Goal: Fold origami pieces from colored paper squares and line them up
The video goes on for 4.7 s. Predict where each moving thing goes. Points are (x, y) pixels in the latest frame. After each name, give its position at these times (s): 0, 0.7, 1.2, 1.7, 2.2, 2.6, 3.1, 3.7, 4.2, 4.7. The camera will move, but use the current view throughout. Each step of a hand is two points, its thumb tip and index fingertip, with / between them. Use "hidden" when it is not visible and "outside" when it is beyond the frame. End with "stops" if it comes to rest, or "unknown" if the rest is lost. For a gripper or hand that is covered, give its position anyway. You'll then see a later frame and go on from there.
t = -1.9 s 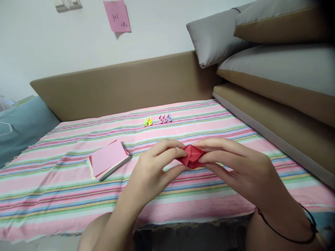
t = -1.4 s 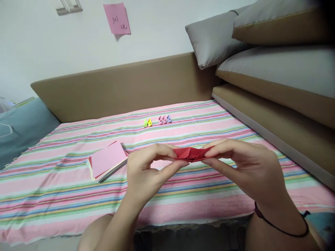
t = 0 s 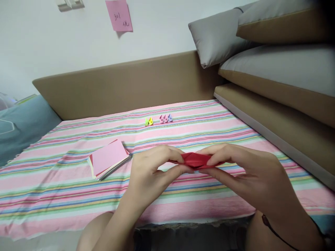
red origami boat: (196, 160) (188, 151) (192, 155) (191, 162) (192, 161) (193, 161) (195, 159) (194, 166) (193, 167) (196, 158)
left hand: (189, 166)/(186, 166) (194, 159)/(186, 147) (191, 166)/(192, 157) (178, 162)/(187, 165) (192, 168)/(193, 165) (195, 165)/(191, 153) (193, 162)/(196, 158) (187, 166)/(191, 173) (190, 165)/(193, 173) (191, 160)/(194, 165)
right hand: (204, 169)/(203, 165) (196, 156)/(195, 142) (202, 160)/(200, 160) (201, 168)/(200, 167) (202, 163)/(206, 166) (201, 163)/(210, 166) (202, 163)/(211, 168) (204, 171)/(210, 173) (201, 164)/(209, 169) (201, 159)/(200, 149)

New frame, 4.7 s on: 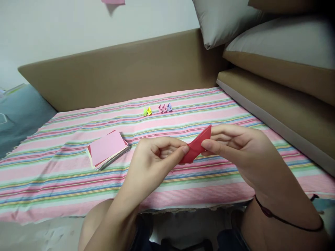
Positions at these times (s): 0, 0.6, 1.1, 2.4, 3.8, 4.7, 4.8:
red origami boat: (196, 146) (197, 147) (197, 148) (196, 140) (190, 133) (187, 139) (186, 139)
left hand: (191, 149)/(194, 154) (191, 148)/(192, 159) (190, 150)/(192, 157) (196, 147)/(193, 145) (187, 138)/(182, 130) (181, 132)/(186, 125) (180, 131)/(186, 124)
right hand: (201, 147)/(201, 137) (200, 142)/(200, 145) (206, 129)/(203, 147) (198, 136)/(198, 138) (193, 137)/(192, 133) (193, 139)/(188, 124) (192, 141)/(186, 129)

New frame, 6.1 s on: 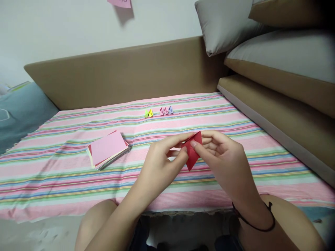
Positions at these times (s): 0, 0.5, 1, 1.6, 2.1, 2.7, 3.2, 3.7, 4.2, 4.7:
red origami boat: (192, 150) (191, 146) (192, 145) (192, 141) (181, 144) (183, 142) (185, 141) (179, 142) (180, 142) (187, 138)
left hand: (186, 149)/(198, 136) (185, 146)/(186, 143) (185, 146)/(186, 142) (187, 149)/(189, 144) (177, 142)/(182, 142) (179, 143)/(186, 146) (183, 147)/(188, 146) (177, 143)/(180, 143) (176, 144)/(183, 141) (186, 149)/(193, 147)
right hand: (192, 142)/(193, 138) (195, 140)/(196, 134) (198, 140)/(199, 133) (195, 139)/(199, 132) (185, 147)/(186, 136) (185, 146)/(185, 135) (190, 144)/(188, 133) (186, 149)/(185, 134) (186, 150)/(185, 132) (190, 146)/(188, 132)

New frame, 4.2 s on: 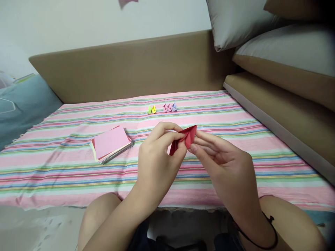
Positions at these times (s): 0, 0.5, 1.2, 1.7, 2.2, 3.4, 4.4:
red origami boat: (186, 138) (194, 134) (190, 153) (191, 158) (193, 153) (199, 135) (202, 142)
left hand: (182, 140)/(189, 138) (193, 146)/(200, 144) (184, 145)/(192, 141) (181, 147)/(190, 149) (187, 156)/(200, 141) (201, 151)/(195, 126) (191, 147)/(200, 147)
right hand: (192, 147)/(192, 129) (196, 143)/(195, 128) (189, 148)/(186, 148) (189, 150)/(188, 160) (194, 149)/(194, 156) (210, 142)/(200, 139) (208, 147)/(214, 131)

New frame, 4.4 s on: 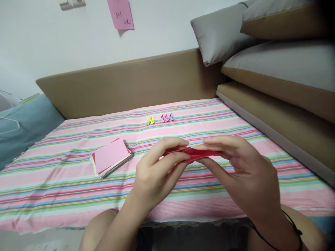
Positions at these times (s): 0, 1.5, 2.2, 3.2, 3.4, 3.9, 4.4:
red origami boat: (195, 153) (192, 157) (193, 159) (186, 161) (187, 163) (187, 162) (186, 155)
left hand: (186, 158)/(193, 158) (192, 160)/(190, 156) (199, 162)/(194, 159) (191, 153)/(184, 171) (191, 153)/(187, 173) (189, 151)/(178, 169) (186, 147)/(176, 165)
right hand: (201, 158)/(204, 143) (192, 157)/(193, 141) (200, 149)/(196, 141) (190, 152)/(191, 165) (188, 152)/(199, 174) (188, 155)/(198, 172) (179, 164)/(181, 176)

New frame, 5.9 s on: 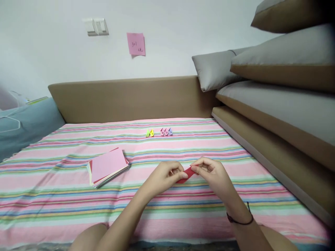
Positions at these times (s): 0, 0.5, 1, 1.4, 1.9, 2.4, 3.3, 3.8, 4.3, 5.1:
red origami boat: (187, 174) (177, 176) (175, 171) (173, 169) (172, 173) (173, 181) (178, 178) (178, 134) stops
left hand: (189, 177)/(184, 180) (177, 178)/(180, 177) (171, 174)/(170, 168) (169, 167)/(170, 164) (170, 170)/(173, 164) (173, 181)/(176, 170) (175, 174)/(177, 173) (160, 169)/(163, 170) (159, 176)/(164, 175) (158, 175)/(163, 175)
right hand: (190, 166)/(192, 169) (182, 173)/(182, 179) (186, 172)/(183, 171) (188, 179)/(179, 172) (185, 184)/(176, 179) (179, 182)/(175, 178) (179, 173)/(176, 179) (177, 132)/(178, 133) (175, 132)/(176, 132) (173, 131)/(174, 132)

